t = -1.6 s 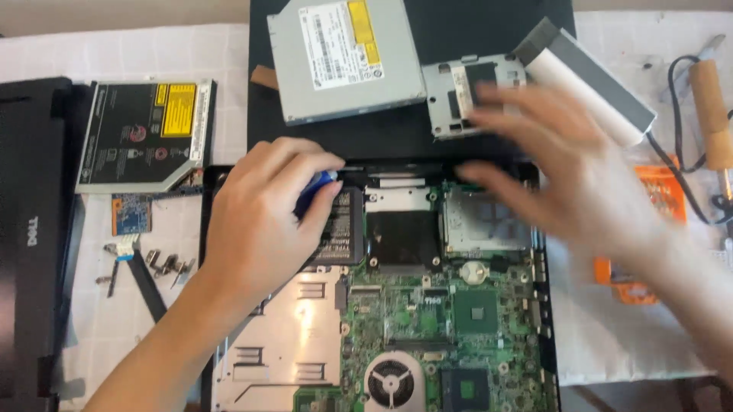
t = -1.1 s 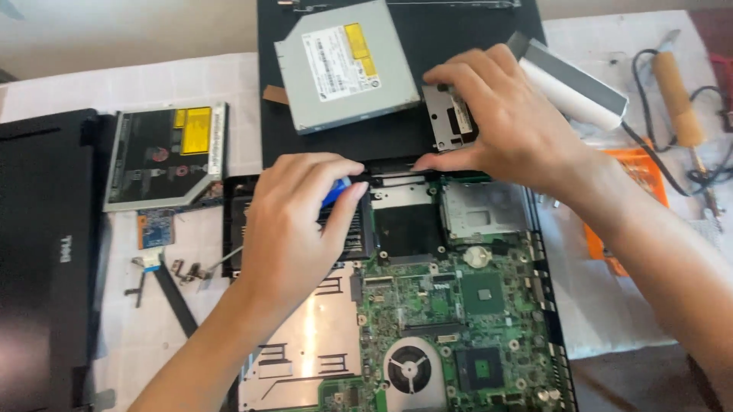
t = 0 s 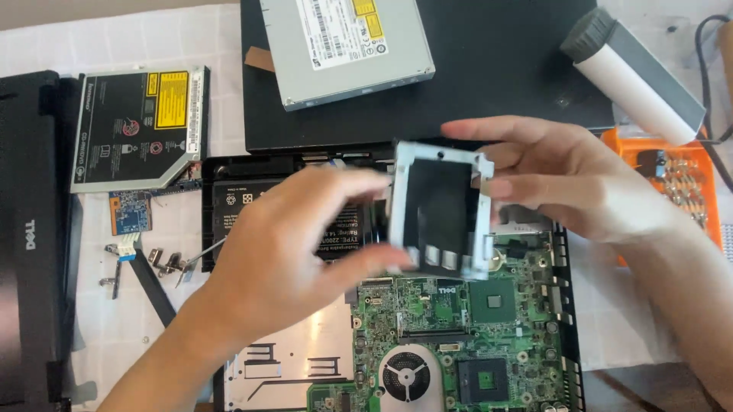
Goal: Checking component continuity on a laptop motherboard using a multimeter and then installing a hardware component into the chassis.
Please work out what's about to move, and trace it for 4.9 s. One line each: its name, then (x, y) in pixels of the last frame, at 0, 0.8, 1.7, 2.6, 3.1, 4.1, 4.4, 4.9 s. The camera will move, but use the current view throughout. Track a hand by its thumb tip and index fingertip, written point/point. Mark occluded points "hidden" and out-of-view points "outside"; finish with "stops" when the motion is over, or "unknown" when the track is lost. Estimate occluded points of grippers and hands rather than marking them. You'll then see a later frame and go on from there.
metal drive caddy with black sheet: (441, 211) (422, 195) (416, 196) (426, 195) (419, 195) (429, 192) stops
left hand: (407, 263)/(384, 189) (416, 262)/(383, 246) (407, 250)/(389, 232) (411, 250)/(440, 211) (401, 258)/(438, 219) (413, 257)/(447, 224) (399, 249)/(443, 227) (398, 248)/(442, 227)
right hand: (491, 189)/(445, 134) (481, 157)/(478, 133) (451, 263)/(449, 230) (478, 235)/(469, 172) (467, 260)/(460, 174) (482, 234)/(481, 200) (479, 255)/(483, 200) (471, 276)/(482, 198)

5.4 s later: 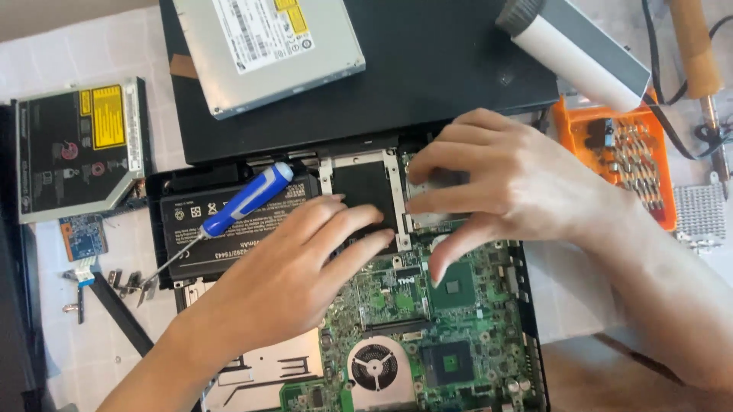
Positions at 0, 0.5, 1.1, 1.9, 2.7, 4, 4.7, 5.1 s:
left hand: (332, 253)/(382, 236) (343, 255)/(383, 240) (358, 261)/(383, 234) (369, 257)/(392, 221) (375, 260)/(398, 206) (378, 270)/(339, 202) (379, 272)/(338, 202) (375, 262)/(336, 197)
right hand: (430, 282)/(419, 211) (436, 279)/(415, 209) (440, 270)/(411, 207) (440, 270)/(424, 207) (438, 276)/(427, 210) (402, 281)/(382, 207) (397, 269)/(380, 202) (401, 267)/(381, 191)

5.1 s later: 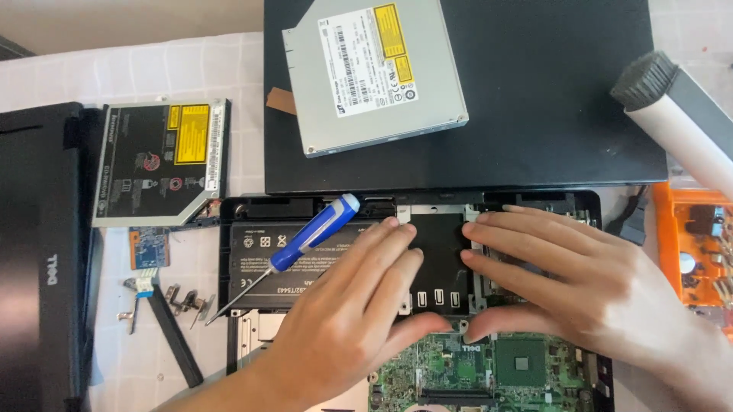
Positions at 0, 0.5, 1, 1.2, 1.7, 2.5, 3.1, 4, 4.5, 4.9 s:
left hand: (450, 333)/(419, 258) (445, 328)/(421, 252) (451, 333)/(417, 250) (452, 338)/(420, 249) (458, 334)/(417, 274) (460, 339)/(417, 289) (451, 326)/(425, 275) (408, 327)/(418, 268) (401, 329)/(404, 306) (403, 330)/(406, 309)
right hand: (474, 339)/(465, 256) (461, 331)/(468, 253) (464, 351)/(464, 256) (458, 345)/(467, 257) (464, 342)/(469, 258) (471, 340)/(466, 249) (480, 336)/(463, 273) (490, 327)/(467, 286) (479, 331)/(456, 304) (491, 337)/(463, 303)

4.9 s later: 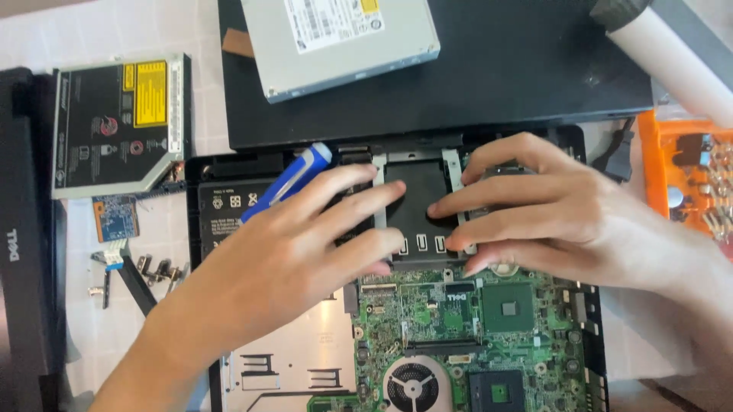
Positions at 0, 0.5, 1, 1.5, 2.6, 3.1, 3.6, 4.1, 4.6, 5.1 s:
metal drive caddy with black sheet: (419, 206) (420, 206) (420, 208) (425, 207) (427, 206) (427, 204) (430, 205) (432, 209) stops
left hand: (383, 271)/(385, 246) (364, 253)/(386, 257) (388, 245)/(387, 264) (425, 293)/(390, 192) (434, 278)/(394, 224) (404, 241)/(430, 182) (469, 237)/(484, 189) (464, 238)/(481, 201) (475, 226)/(476, 206) (483, 216)/(481, 203)
right hand: (476, 273)/(445, 237) (478, 272)/(457, 250) (471, 280)/(452, 256) (452, 287)/(448, 184) (477, 243)/(448, 209) (482, 233)/(501, 134) (505, 129)/(488, 99) (506, 132)/(491, 116) stops

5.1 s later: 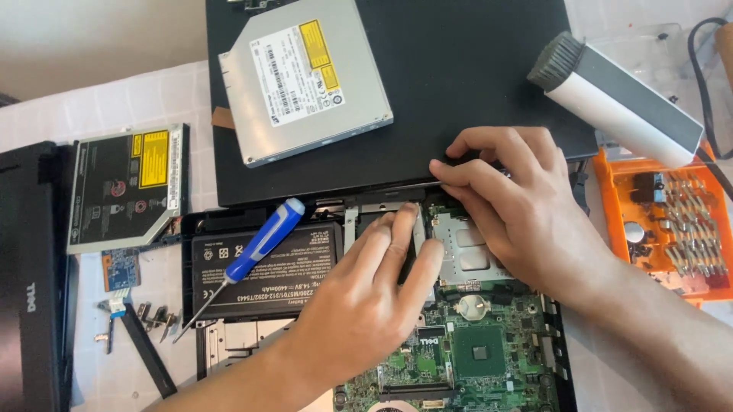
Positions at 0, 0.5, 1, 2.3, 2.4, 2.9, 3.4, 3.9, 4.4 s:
metal drive caddy with black sheet: (388, 254) (387, 255) (389, 257) (377, 264) (375, 266) (374, 268) (386, 261) stops
left hand: (430, 262)/(428, 250) (430, 270)/(435, 258) (435, 259)/(431, 249) (458, 326)/(441, 260) (462, 317)/(440, 255) (381, 344)/(336, 223) (393, 327)/(355, 236) (401, 313)/(358, 233) (357, 237)/(351, 253)
right hand: (453, 182)/(437, 169) (453, 183)/(436, 173) (449, 186)/(444, 177) (429, 223)/(414, 198) (434, 223)/(414, 200) (403, 286)/(393, 235) (420, 334)/(408, 239) (439, 280)/(408, 229) (441, 264)/(408, 226)

